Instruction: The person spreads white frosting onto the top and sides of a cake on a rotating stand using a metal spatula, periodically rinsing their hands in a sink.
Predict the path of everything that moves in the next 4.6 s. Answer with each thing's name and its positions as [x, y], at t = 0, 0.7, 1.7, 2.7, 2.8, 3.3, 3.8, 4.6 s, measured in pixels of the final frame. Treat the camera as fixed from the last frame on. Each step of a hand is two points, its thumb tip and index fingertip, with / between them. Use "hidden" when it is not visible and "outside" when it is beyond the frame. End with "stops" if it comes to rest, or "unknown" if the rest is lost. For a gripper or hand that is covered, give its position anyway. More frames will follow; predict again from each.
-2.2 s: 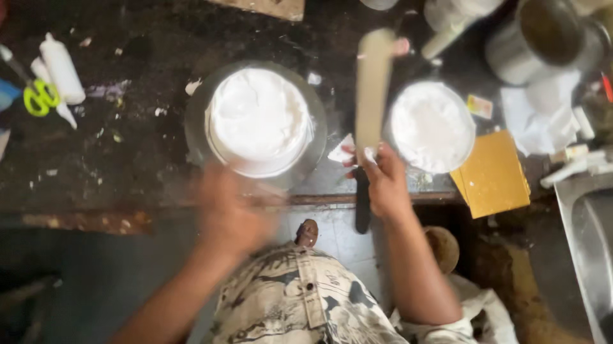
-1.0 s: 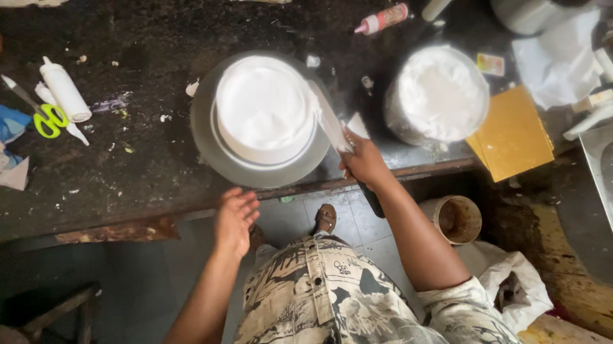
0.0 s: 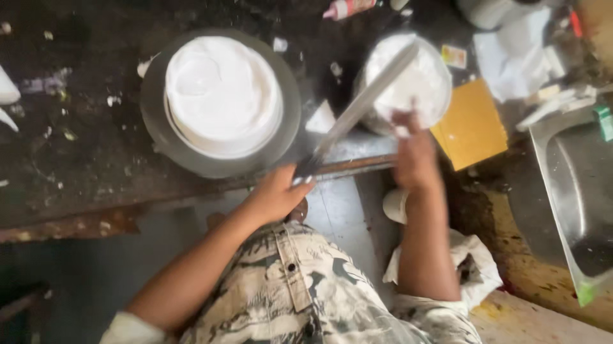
long metal spatula with black handle: [350, 117] [334, 103] [384, 164] [323, 122] [318, 126] [358, 94] [341, 109] [320, 121]
round grey cake turntable: [220, 105] [251, 109] [254, 112] [253, 117] [251, 116] [231, 109] [231, 109] [249, 110]
white frosted cake: [222, 94] [256, 98] [256, 101] [255, 108] [254, 108] [232, 100] [232, 100] [253, 103]
left hand: [319, 184]/[314, 184] [233, 168]/[243, 170] [324, 204]/[316, 205] [240, 176]/[241, 177] [243, 177]/[244, 176] [320, 185]/[324, 188] [314, 181]/[310, 193] [240, 173]/[237, 170]
right hand: [410, 116]/[394, 112] [352, 140]/[355, 122] [488, 132]/[499, 117] [342, 164]/[346, 156] [335, 163]/[339, 157] [347, 139]/[345, 130] [363, 156]/[371, 127] [339, 160]/[344, 153]

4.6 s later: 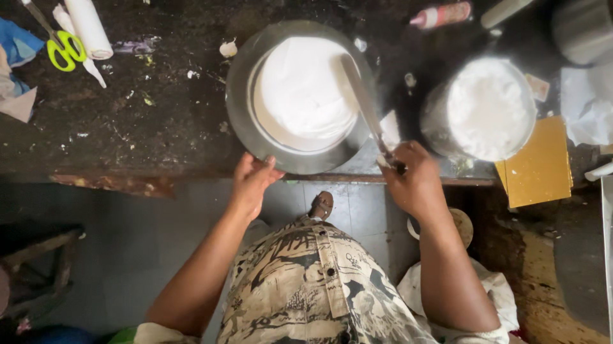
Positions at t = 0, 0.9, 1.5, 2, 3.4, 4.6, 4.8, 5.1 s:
long metal spatula with black handle: [372, 122] [406, 128] [461, 112] [387, 125] [404, 151] [354, 116] [316, 122] [400, 95]
left hand: [273, 158]/[270, 154] [342, 186]/[327, 189] [186, 233]/[185, 234] [221, 142]/[230, 146] [341, 196]/[331, 195] [272, 161]/[266, 157] [277, 166]/[269, 168] [354, 192]/[354, 194]
right hand: [384, 167]/[390, 160] [456, 147]/[451, 131] [418, 159]/[436, 130] [387, 168]/[399, 160] [517, 149]/[531, 131] [363, 152]/[368, 146] [333, 153]/[330, 147] [372, 149]/[370, 146]

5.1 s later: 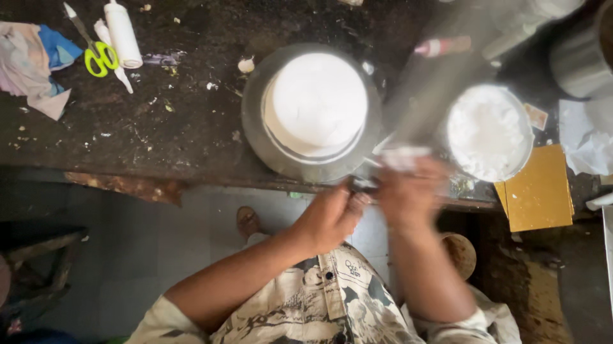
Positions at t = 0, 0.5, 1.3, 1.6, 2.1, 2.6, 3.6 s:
long metal spatula with black handle: [412, 110] [416, 122] [375, 127] [334, 135] [425, 198] [400, 117] [309, 131]
round grey cake turntable: [311, 114] [311, 114] [317, 107] [321, 104] stops
left hand: [363, 201]/[361, 203] [367, 192]/[359, 197] [282, 168]/[274, 155] [301, 184]/[296, 185] [360, 220]/[349, 218] [301, 160]/[287, 145] [303, 187]/[304, 184]
right hand: [381, 160]/[379, 157] [419, 174]/[430, 151] [379, 169]/[386, 165] [349, 164]/[347, 159] [518, 169]/[521, 155] [383, 163]/[398, 148] [324, 164]/[321, 141]

